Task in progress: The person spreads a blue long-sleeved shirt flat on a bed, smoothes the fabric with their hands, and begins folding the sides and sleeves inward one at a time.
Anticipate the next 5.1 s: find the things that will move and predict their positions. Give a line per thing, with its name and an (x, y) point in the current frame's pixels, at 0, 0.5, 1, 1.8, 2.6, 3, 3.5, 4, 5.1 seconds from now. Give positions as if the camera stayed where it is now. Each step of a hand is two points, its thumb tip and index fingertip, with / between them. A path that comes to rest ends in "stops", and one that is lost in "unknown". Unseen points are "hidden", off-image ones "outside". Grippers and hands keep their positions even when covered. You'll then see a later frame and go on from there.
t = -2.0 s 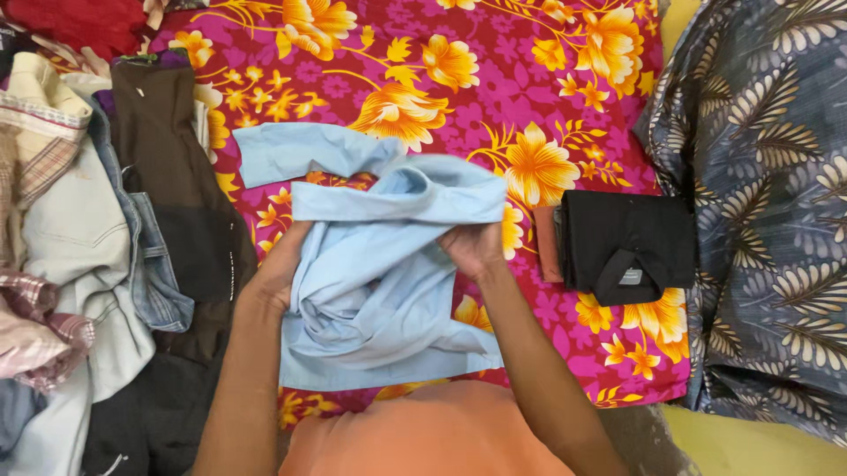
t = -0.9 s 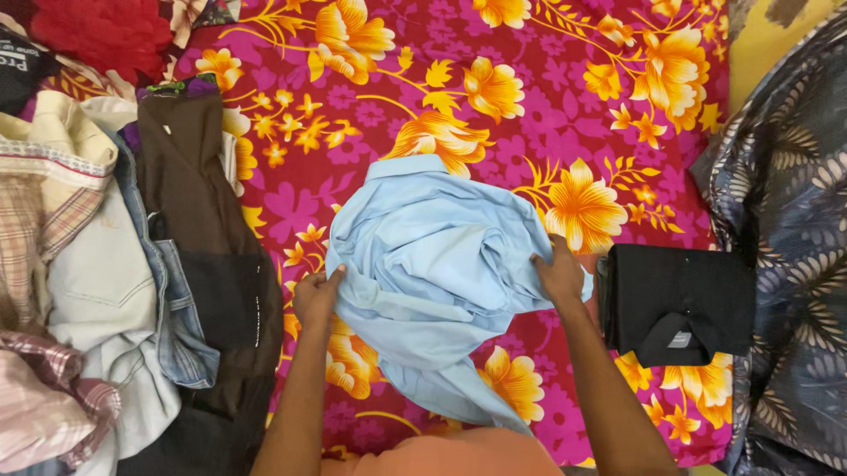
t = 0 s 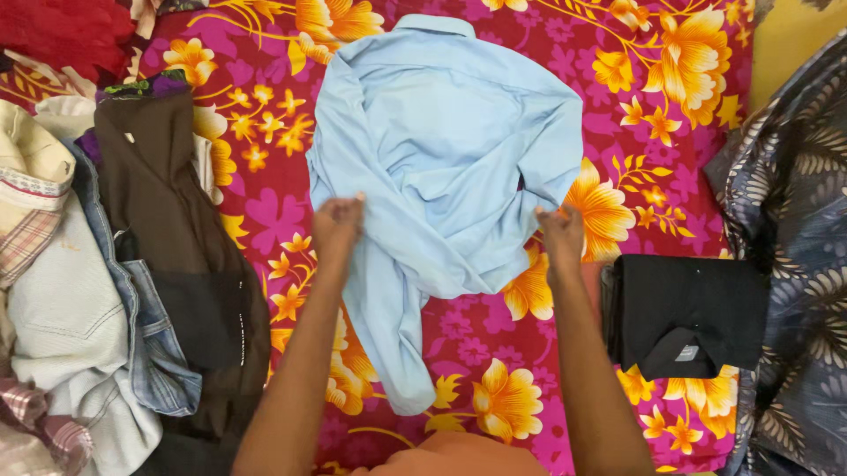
light blue long-sleeved shirt: (434, 178) (436, 181) (408, 167) (420, 183) (421, 199) (422, 201) (424, 206) (416, 195) (416, 213)
left hand: (362, 195)/(358, 205) (405, 243)/(392, 258) (248, 203)/(261, 210) (319, 289)/(323, 283) (295, 335)/(300, 335) (285, 367)/(288, 374) (309, 411)/(308, 401) (388, 393)/(381, 377) (363, 387)/(363, 370)
right hand: (539, 210)/(559, 204) (549, 218)/(548, 218) (558, 201)/(563, 204) (512, 283)/(510, 292) (535, 335)/(533, 331) (543, 371)/(543, 366) (552, 390)/(554, 389) (481, 387)/(480, 374) (556, 408)/(550, 403)

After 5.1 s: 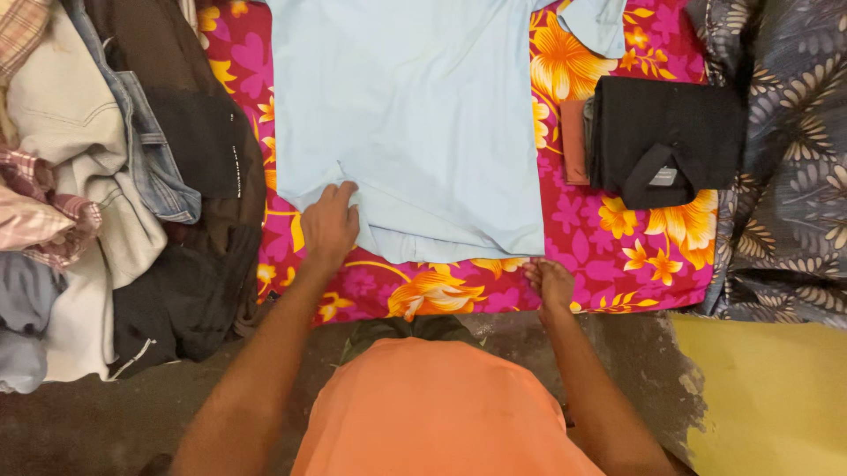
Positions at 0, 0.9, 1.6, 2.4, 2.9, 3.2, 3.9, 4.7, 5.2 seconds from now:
light blue long-sleeved shirt: (404, 73) (407, 74) (407, 82) (401, 104) stops
left hand: (354, 207)/(353, 190) (295, 279)/(287, 266) (284, 264)/(275, 267) (422, 217)/(410, 185) (428, 154)/(417, 127) (419, 146)/(410, 121) (416, 142)/(406, 119) (427, 122)/(414, 94) (432, 54)/(418, 24)
right hand: (541, 262)/(536, 260) (544, 255)/(543, 246) (533, 259)/(540, 262) (485, 223)/(497, 190) (472, 178)/(491, 153) (442, 178)/(455, 146) (417, 132)/(425, 107) (502, 102)/(519, 75) (505, 97)/(523, 74)

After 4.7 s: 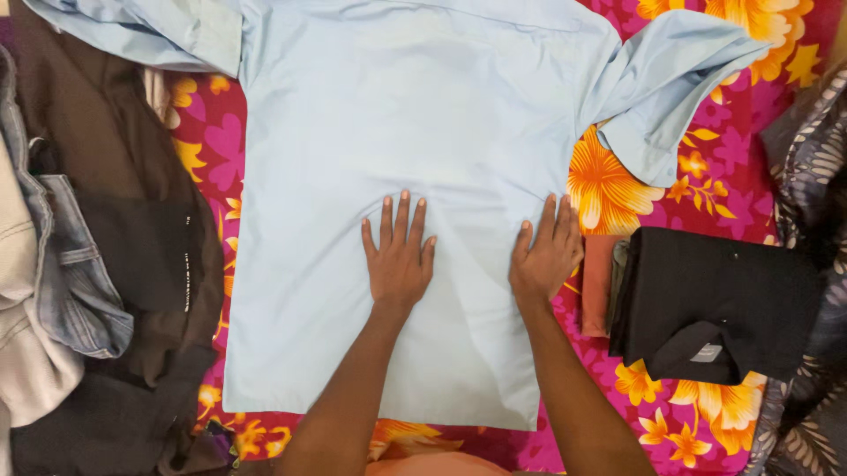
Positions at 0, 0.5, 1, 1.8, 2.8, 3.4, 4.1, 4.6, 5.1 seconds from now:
light blue long-sleeved shirt: (404, 178) (404, 178) (404, 178) (404, 178) (404, 178) (410, 153) (410, 141) stops
left hand: (431, 237)/(420, 201) (450, 150)/(438, 111) (439, 138)/(437, 104) (455, 149)/(449, 109) (454, 111)/(435, 77) (449, 108)/(433, 74) stops
right hand: (526, 224)/(553, 196) (532, 220)/(558, 195) (513, 185)/(533, 163) (532, 152)/(553, 125) (475, 159)/(469, 127) outside (455, 9)/outside (462, 108)/(485, 68) (588, 6)/outside

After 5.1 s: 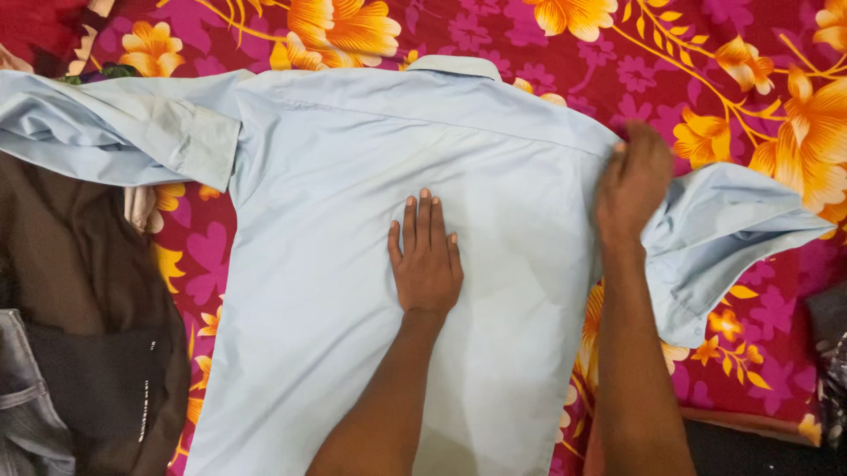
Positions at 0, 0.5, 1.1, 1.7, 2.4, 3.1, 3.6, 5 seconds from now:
left hand: (450, 238)/(433, 199) (452, 238)/(435, 200) (454, 224)/(433, 185) (442, 144)/(418, 93) (381, 197)/(374, 153) (356, 287)/(349, 242) (262, 159)/(271, 137) (366, 185)/(336, 139)
right hand: (612, 144)/(628, 125) (489, 200)/(505, 168) (474, 258)/(466, 224) (456, 242)/(471, 217) (467, 245)/(470, 215) (466, 246)/(467, 214) (434, 211)/(433, 187) (401, 197)/(402, 174)

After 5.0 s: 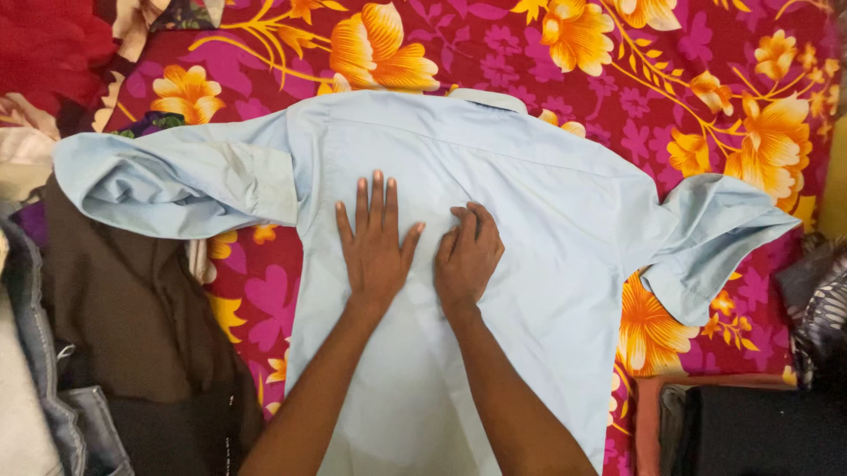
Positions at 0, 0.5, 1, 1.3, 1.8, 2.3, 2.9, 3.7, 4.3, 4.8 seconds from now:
left hand: (421, 223)/(389, 181) (351, 272)/(331, 225) (336, 322)/(318, 283) (319, 315)/(309, 277) (313, 316)/(299, 276) (317, 315)/(295, 280) (320, 371)/(289, 334) (327, 418)/(303, 382) (326, 413)/(299, 380) (367, 430)/(343, 401)
right hand: (456, 232)/(455, 211) (456, 233)/(455, 214) (457, 232)/(455, 214) (456, 232)/(455, 212) (410, 342)/(430, 306) (441, 352)/(455, 320) (442, 353)/(454, 322) (444, 353)/(455, 323) (427, 400)/(441, 366) (424, 457)/(433, 422)

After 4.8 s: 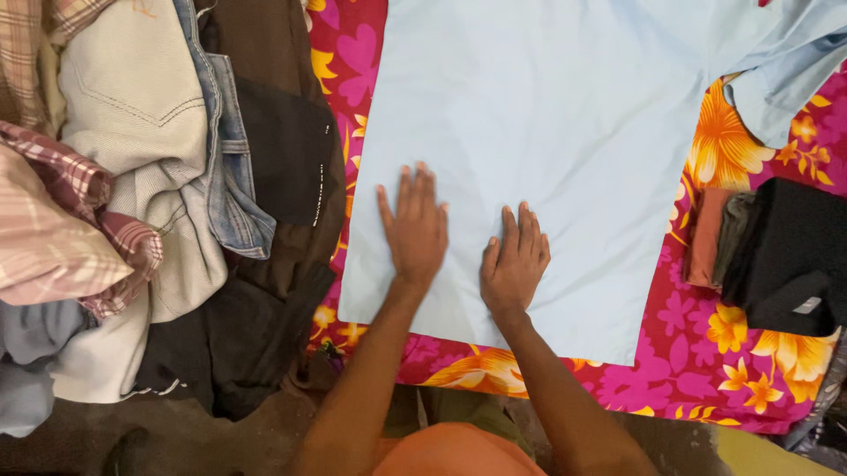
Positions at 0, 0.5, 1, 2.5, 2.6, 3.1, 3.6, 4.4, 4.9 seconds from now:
left hand: (444, 207)/(426, 173) (381, 250)/(366, 210) (482, 280)/(481, 240) (634, 133)/(606, 158) (633, 113)/(607, 151) (641, 77)/(628, 129) (649, 68)/(637, 121) (646, 63)/(633, 118) (642, 71)/(628, 117)
right hand: (495, 242)/(508, 210) (495, 238)/(507, 208) (539, 284)/(561, 255) (673, 165)/(703, 131) (703, 147)/(741, 121) (689, 14)/outside (636, 42)/outside (649, 50)/(665, 19) outside

